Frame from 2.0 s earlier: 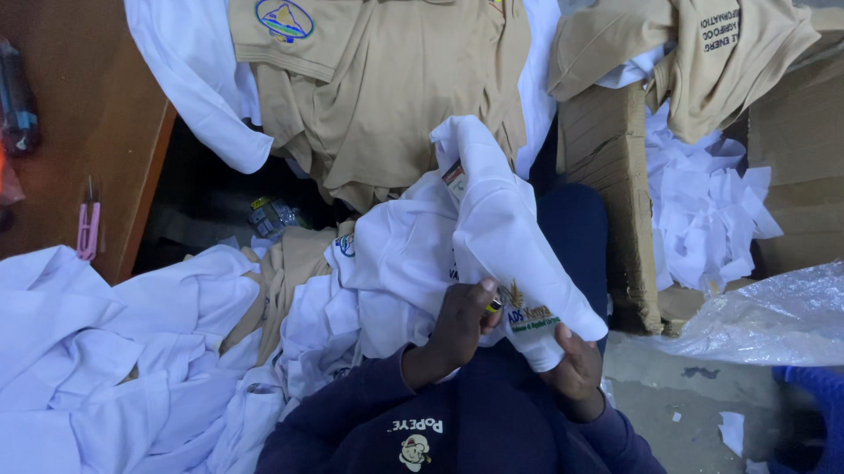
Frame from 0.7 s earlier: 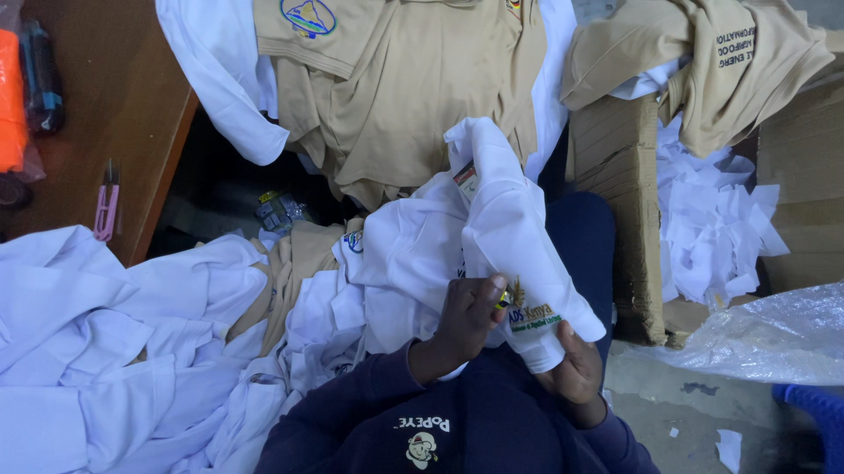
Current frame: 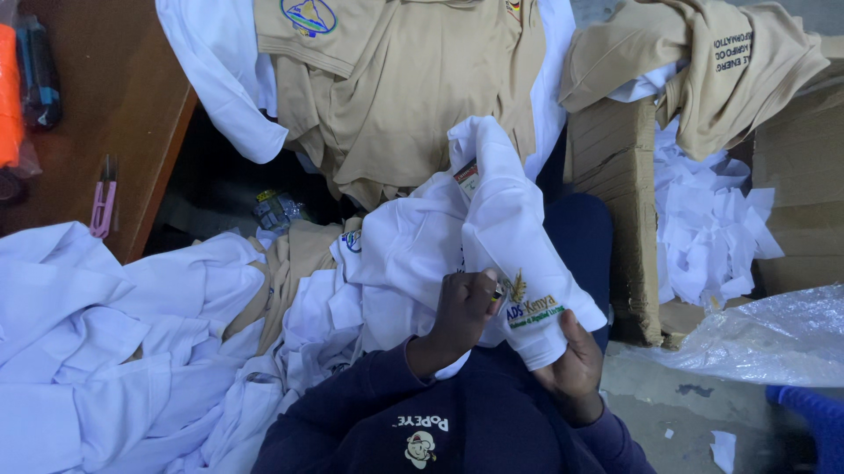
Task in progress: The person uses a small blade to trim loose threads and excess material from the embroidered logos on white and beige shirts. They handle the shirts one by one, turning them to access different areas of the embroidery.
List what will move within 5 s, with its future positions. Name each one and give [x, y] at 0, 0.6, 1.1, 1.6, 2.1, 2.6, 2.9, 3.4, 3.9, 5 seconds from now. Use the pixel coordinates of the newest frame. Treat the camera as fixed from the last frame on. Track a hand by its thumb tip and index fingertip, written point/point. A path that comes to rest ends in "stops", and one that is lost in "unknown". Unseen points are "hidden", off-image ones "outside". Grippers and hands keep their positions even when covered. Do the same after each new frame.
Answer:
white embroidered shirt: [475, 248] [472, 246] [471, 246] [471, 245] [470, 245] [469, 244] [471, 245] [470, 246] [469, 245] [456, 250]
yellow lighter: [496, 292] [496, 290] [499, 291] [498, 285] [498, 279] [500, 282] hidden hidden hidden [194, 157]
left hand: [495, 277]/[490, 303] [493, 282]/[494, 287] [496, 272]/[498, 306] [508, 289]/[505, 297] [495, 275]/[489, 280] [502, 273]/[495, 282] [504, 273]/[489, 306] [513, 291]/[506, 309] [526, 299]/[510, 328] [215, 161]/[188, 137]
right hand: [565, 310]/[540, 276] [556, 316]/[535, 282] [559, 316]/[540, 280] [572, 311]/[541, 272] [564, 318]/[542, 277] [567, 317]/[543, 276] [583, 307]/[550, 271] [582, 306]/[547, 270] [576, 309]/[549, 275] [539, 298]/[523, 276]

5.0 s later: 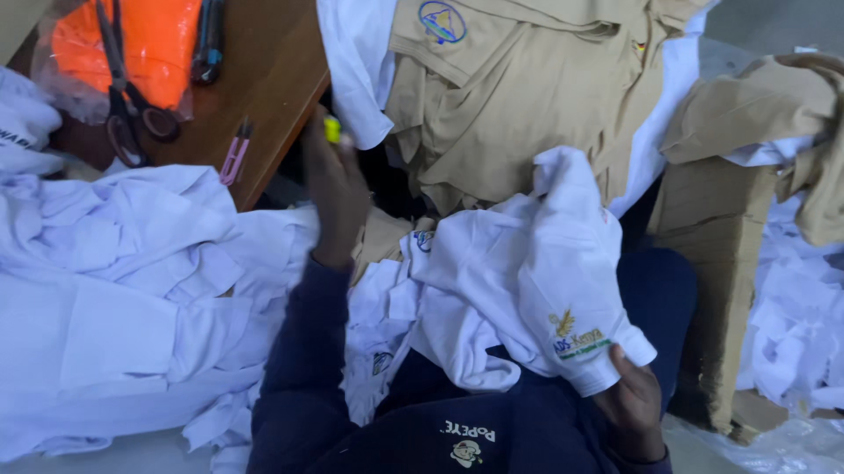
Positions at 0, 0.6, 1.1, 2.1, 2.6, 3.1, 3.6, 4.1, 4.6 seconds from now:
white embroidered shirt: [534, 276] [526, 270] [535, 275] [561, 296] [588, 303] [588, 283] [612, 278] [615, 270] [609, 268]
yellow lighter: [332, 133] [209, 110] [209, 110] [209, 110] [209, 110] [209, 110] [209, 110] [209, 110] hidden
pink thread snips: [236, 153] [339, 173] [421, 189] [543, 366] [511, 311] [600, 356] [584, 317] [589, 295] [601, 307]
left hand: [346, 140]/[330, 115] [237, 127]/[214, 119] [433, 192]/[434, 181] [569, 378]/[526, 359] [522, 318]/[507, 311] [607, 371]/[626, 332] [584, 331]/[610, 308] [592, 312]/[620, 296] [598, 315]/[622, 293]
right hand: [613, 348]/[598, 321] [575, 341]/[564, 320] [531, 400]/[526, 385] [645, 287]/[629, 296] [614, 359]/[600, 329] [617, 340]/[597, 319] [649, 309]/[637, 305] [675, 303]/[650, 307] [640, 310]/[640, 316]

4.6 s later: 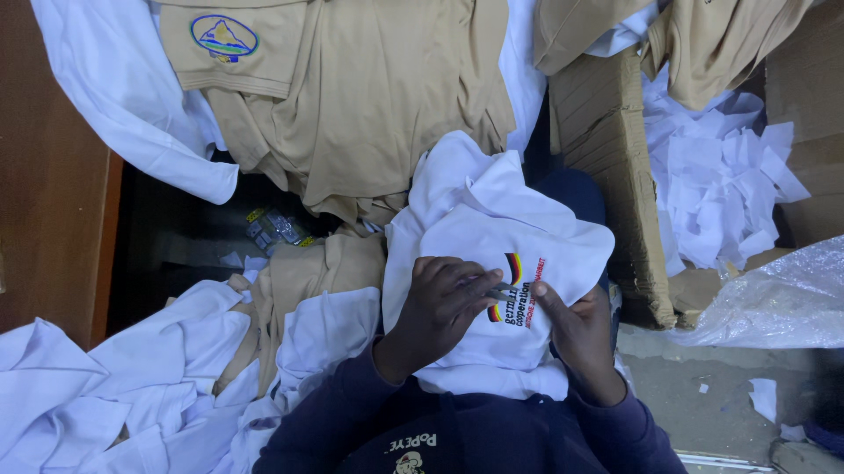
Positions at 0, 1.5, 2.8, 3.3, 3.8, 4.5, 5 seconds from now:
pink thread snips: [493, 290] [497, 291] [487, 332] [490, 331] [488, 330] [490, 329] [496, 331]
left hand: [493, 300]/[504, 271] [496, 296]/[504, 276] [484, 341]/[487, 316] [492, 340]/[491, 318] [488, 337]/[487, 317] [490, 338]/[489, 313] [493, 340]/[495, 313]
right hand: [527, 281]/[532, 283] [537, 274]/[526, 272] [534, 298]/[517, 278] [534, 300]/[516, 281] [531, 303]/[518, 279] stops

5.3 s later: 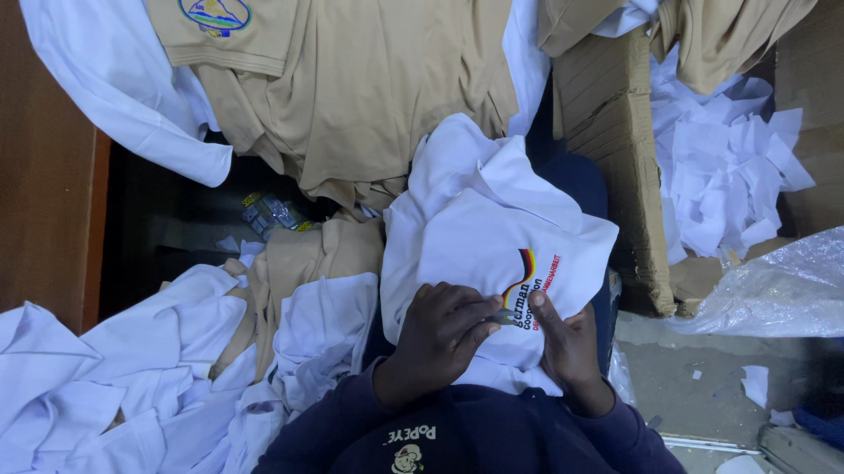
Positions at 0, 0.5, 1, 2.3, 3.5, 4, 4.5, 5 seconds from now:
white embroidered shirt: [481, 246] [482, 247] [486, 250] [488, 250] [491, 250] [491, 248] [475, 243] [466, 261]
pink thread snips: [498, 316] [498, 313] [509, 323] [519, 316] [513, 308] [516, 313] [475, 274] [341, 180]
left hand: [495, 323]/[501, 302] [496, 317]/[497, 299] [506, 332]/[507, 304] [519, 322]/[523, 305] [514, 318]/[516, 292] [515, 324]/[517, 299] [480, 285]/[488, 286] [361, 168]/[358, 154]
right hand: [532, 295]/[527, 269] [531, 293]/[523, 270] [556, 294]/[532, 272] [564, 293]/[525, 280] [564, 290]/[537, 262] [560, 292]/[540, 268] [531, 283]/[511, 286] [518, 283]/[509, 265]

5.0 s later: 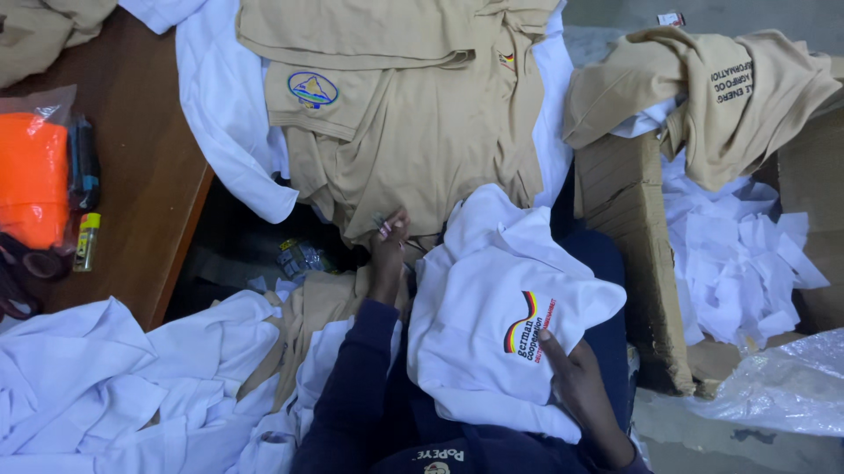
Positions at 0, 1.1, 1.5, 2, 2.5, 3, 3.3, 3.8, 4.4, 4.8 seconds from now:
white embroidered shirt: [498, 303] [589, 290] stops
pink thread snips: [385, 229] [389, 281] [363, 274] [335, 266] [473, 362] [440, 334] [368, 286] [451, 286] [447, 334] [460, 289]
beige embroidered shirt: [415, 142] [411, 157] [451, 225] [495, 301] [496, 310] [473, 287] [483, 293] stops
left hand: [404, 221]/[402, 210] [414, 263]/[431, 264] [469, 451]/[475, 461] [332, 281]/[339, 264] [501, 364]/[497, 364] [465, 340]/[452, 345] [402, 289]/[417, 294] [493, 288]/[498, 289] [482, 313]/[480, 318] [480, 303]/[456, 265]
right hand: [544, 330]/[535, 316] [511, 315]/[497, 313] [513, 200]/[480, 206] [482, 440]/[469, 414] [485, 433]/[495, 419] [571, 339]/[590, 281] [541, 384]/[524, 358] [572, 370]/[571, 348] [553, 359]/[548, 308] [556, 359]/[568, 335]

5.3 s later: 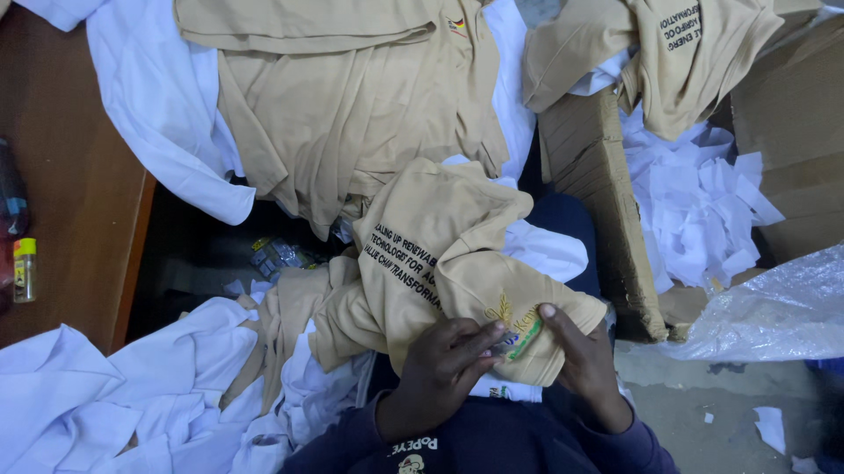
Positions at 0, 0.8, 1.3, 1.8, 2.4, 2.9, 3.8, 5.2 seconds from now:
pink thread snips: [498, 345] [500, 344] [490, 340] [459, 319] [477, 328] [491, 336] [482, 340] [490, 339]
beige embroidered shirt: [448, 270] [451, 271] [449, 269] [447, 266] [434, 279] [442, 269] stops
left hand: [496, 357]/[500, 323] [498, 356]/[503, 324] [490, 349]/[496, 320] [459, 321]/[466, 304] [379, 303]/[386, 273] [489, 346]/[487, 320] [473, 347]/[477, 319] [487, 350]/[486, 319]
right hand: [532, 331]/[541, 303] [544, 309]/[530, 293] [545, 303]/[530, 294] [503, 305]/[490, 301] [464, 368]/[446, 358] [552, 304]/[527, 292] [547, 312]/[526, 296] [543, 321]/[530, 304]

